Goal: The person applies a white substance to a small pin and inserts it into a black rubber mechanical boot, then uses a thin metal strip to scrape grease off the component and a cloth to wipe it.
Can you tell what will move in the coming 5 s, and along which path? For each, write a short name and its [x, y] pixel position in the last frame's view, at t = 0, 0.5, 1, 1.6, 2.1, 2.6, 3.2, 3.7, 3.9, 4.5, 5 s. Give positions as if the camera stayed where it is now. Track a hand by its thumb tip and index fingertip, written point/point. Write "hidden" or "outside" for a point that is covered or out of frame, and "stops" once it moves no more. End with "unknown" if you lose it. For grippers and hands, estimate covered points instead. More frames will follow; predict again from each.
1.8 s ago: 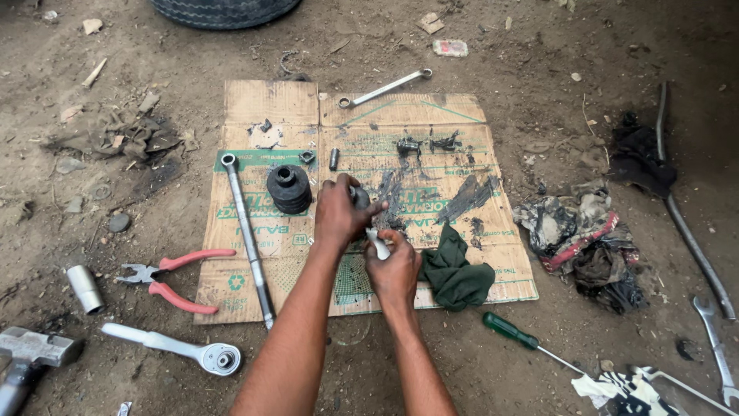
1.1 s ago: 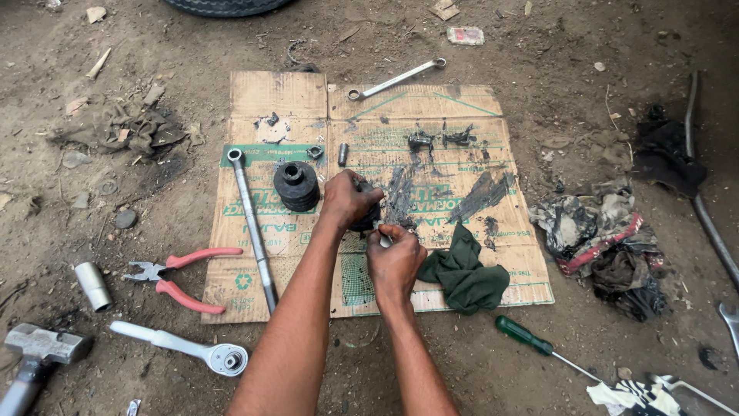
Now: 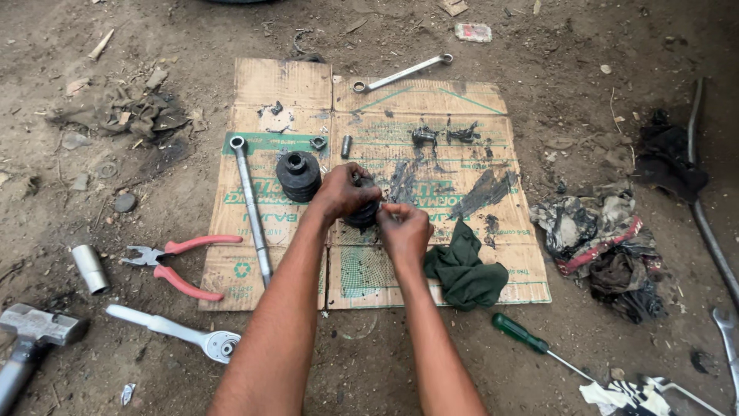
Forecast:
black ribbed rubber boot: [361, 207] [363, 206] [363, 203] [363, 203] [376, 204] [378, 207] [364, 190] [364, 202] stops
thin metal strip: [385, 211] [387, 229] [387, 227] [384, 223] [386, 233] [395, 229] [390, 225] [380, 233] stops
left hand: [378, 195]/[365, 181] [380, 195]/[358, 172] [380, 189]/[362, 173] [380, 185]/[359, 179] [393, 184]/[369, 184] [396, 181]/[368, 187] [380, 188]/[350, 158] [373, 179]/[346, 176] [373, 178]/[350, 177] [375, 178]/[353, 174] [376, 183]/[357, 180]
right hand: [383, 211]/[385, 208] [379, 230]/[381, 227] [383, 228]/[387, 223] [386, 224]/[388, 221] [381, 229]/[381, 226] [383, 225]/[386, 224] [385, 227]/[391, 214] [372, 232]/[382, 219] [369, 234]/[378, 220] [371, 231]/[379, 220] [369, 227]/[381, 216]

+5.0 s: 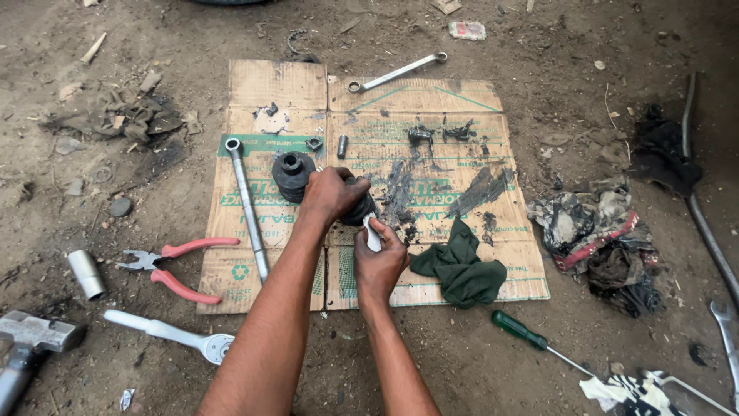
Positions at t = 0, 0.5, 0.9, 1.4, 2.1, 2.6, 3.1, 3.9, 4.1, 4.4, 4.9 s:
black ribbed rubber boot: [357, 205] [354, 204] [353, 205] [354, 206] [352, 203] [351, 209] [347, 209] [342, 205] [344, 201] [344, 199] [338, 199]
thin metal strip: [372, 233] [369, 236] [376, 224] [375, 212] [369, 234] [376, 213] [370, 231] [432, 224] [423, 218] [417, 236] [393, 234]
dark green cloth: [461, 269] [461, 269] [461, 269] [461, 269] [461, 269] [461, 269] [461, 269] [476, 276] stops
left hand: [368, 184]/[349, 182] [365, 183]/[348, 183] [365, 183]/[349, 181] [366, 192]/[338, 183] [362, 180]/[340, 180] [361, 190]/[342, 186] [356, 193]/[341, 187] [358, 204]/[333, 179] [360, 210]/[332, 178] [363, 207]/[332, 179] [357, 197]/[320, 188]
right hand: [362, 229]/[374, 217] [359, 229]/[369, 218] [367, 226]/[373, 217] [372, 223]/[377, 212] [361, 233]/[371, 217] [375, 217]/[380, 208] [361, 231]/[374, 217] [431, 235]/[434, 215] [432, 226]/[430, 213] [425, 248]/[423, 242] [406, 248]/[401, 233]

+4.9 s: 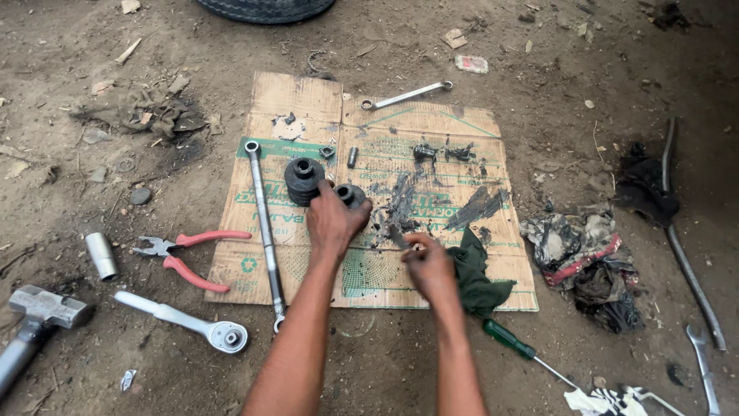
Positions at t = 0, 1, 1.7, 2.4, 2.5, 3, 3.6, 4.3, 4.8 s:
thin metal strip: [398, 239] [373, 227] [374, 215] [392, 246] [391, 246] [383, 248] [376, 249] [371, 240] [379, 217]
left hand: [368, 202]/[333, 192] [364, 202]/[336, 196] [362, 208]/[339, 195] [373, 232]/[371, 182] [360, 226]/[373, 193] [368, 200]/[339, 189] [375, 212]/[344, 209] [376, 208]/[348, 208] [372, 207]/[342, 213]
right hand: [410, 253]/[406, 240] [368, 230]/[374, 223] [373, 219]/[380, 213] [386, 250]/[393, 237] [385, 250]/[392, 238] [376, 251]/[382, 236] [370, 249]/[377, 236] [365, 237]/[376, 227] [376, 220]/[384, 214]

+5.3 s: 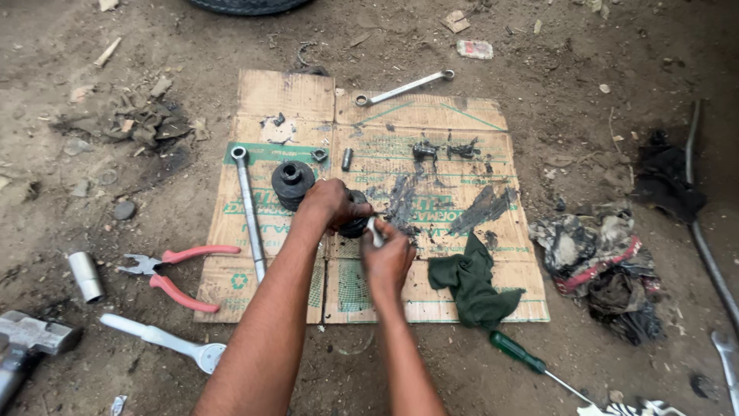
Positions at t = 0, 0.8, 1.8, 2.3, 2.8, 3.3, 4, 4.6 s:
thin metal strip: [375, 232] [373, 252] [375, 244] [403, 240] [398, 249] [384, 251] [440, 213] [495, 219]
left hand: [371, 211]/[340, 218] [372, 211]/[339, 216] [372, 205]/[341, 211] [375, 198]/[341, 178] [363, 217]/[338, 200] [367, 203]/[341, 197] stops
right hand: [368, 234]/[374, 224] [366, 250]/[379, 236] [369, 240]/[378, 231] [401, 248]/[407, 239] [392, 252]/[400, 239] [383, 251]/[383, 246] [443, 217]/[451, 220] [503, 233]/[504, 217]

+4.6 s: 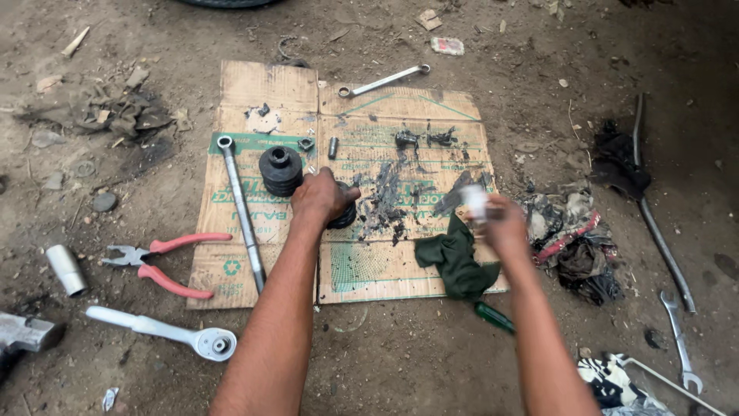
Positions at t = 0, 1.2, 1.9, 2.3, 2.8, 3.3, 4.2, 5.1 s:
black ribbed rubber boot: [341, 208] [344, 209] [339, 210] [335, 217] [323, 220] [320, 214] [315, 203] [297, 203]
thin metal strip: [475, 203] hidden hidden [378, 225] [347, 255] [359, 253] [353, 219] [332, 226]
left hand: [359, 191]/[327, 182] [361, 189]/[328, 182] [366, 212]/[328, 194] [355, 211]/[319, 193] [344, 207]/[304, 197] [334, 232]/[317, 188] [315, 182]/[303, 199] [268, 188]/[300, 186]
right hand: [483, 216]/[483, 201] [524, 257]/[525, 258] [506, 226]/[510, 204] [378, 224]/[377, 223] [341, 252]/[349, 245] [353, 253]/[360, 243] [358, 235]/[349, 229] [341, 240]/[340, 220]

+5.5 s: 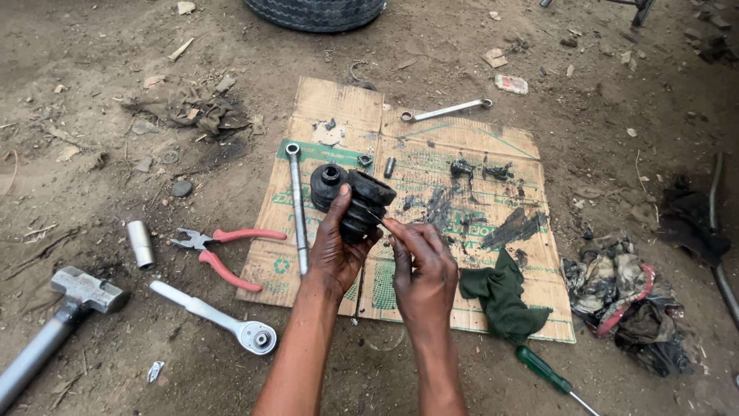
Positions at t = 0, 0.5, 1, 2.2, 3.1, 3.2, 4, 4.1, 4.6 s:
black ribbed rubber boot: [363, 207] [368, 207] [369, 218] [367, 240] [358, 212] [361, 213] [365, 209] [369, 210] [366, 225]
thin metal strip: [382, 221] [399, 213] [412, 213] [413, 217] [431, 216] [416, 215] [422, 221] [417, 226] [409, 249]
left hand: [344, 190]/[362, 193] [354, 194]/[364, 191] [356, 215]/[359, 196] [369, 240]/[375, 219] [336, 205]/[353, 184] [344, 205]/[360, 184] [376, 219]/[365, 186] [369, 220]/[364, 185] [362, 235]/[371, 200]
right hand: [396, 241]/[389, 223] [406, 233]/[409, 212] [422, 230]/[425, 214] [423, 226]/[416, 206] [444, 226]/[439, 206] [429, 225]/[424, 201] [424, 239]/[425, 217] [421, 239]/[421, 217] [424, 252]/[413, 238]

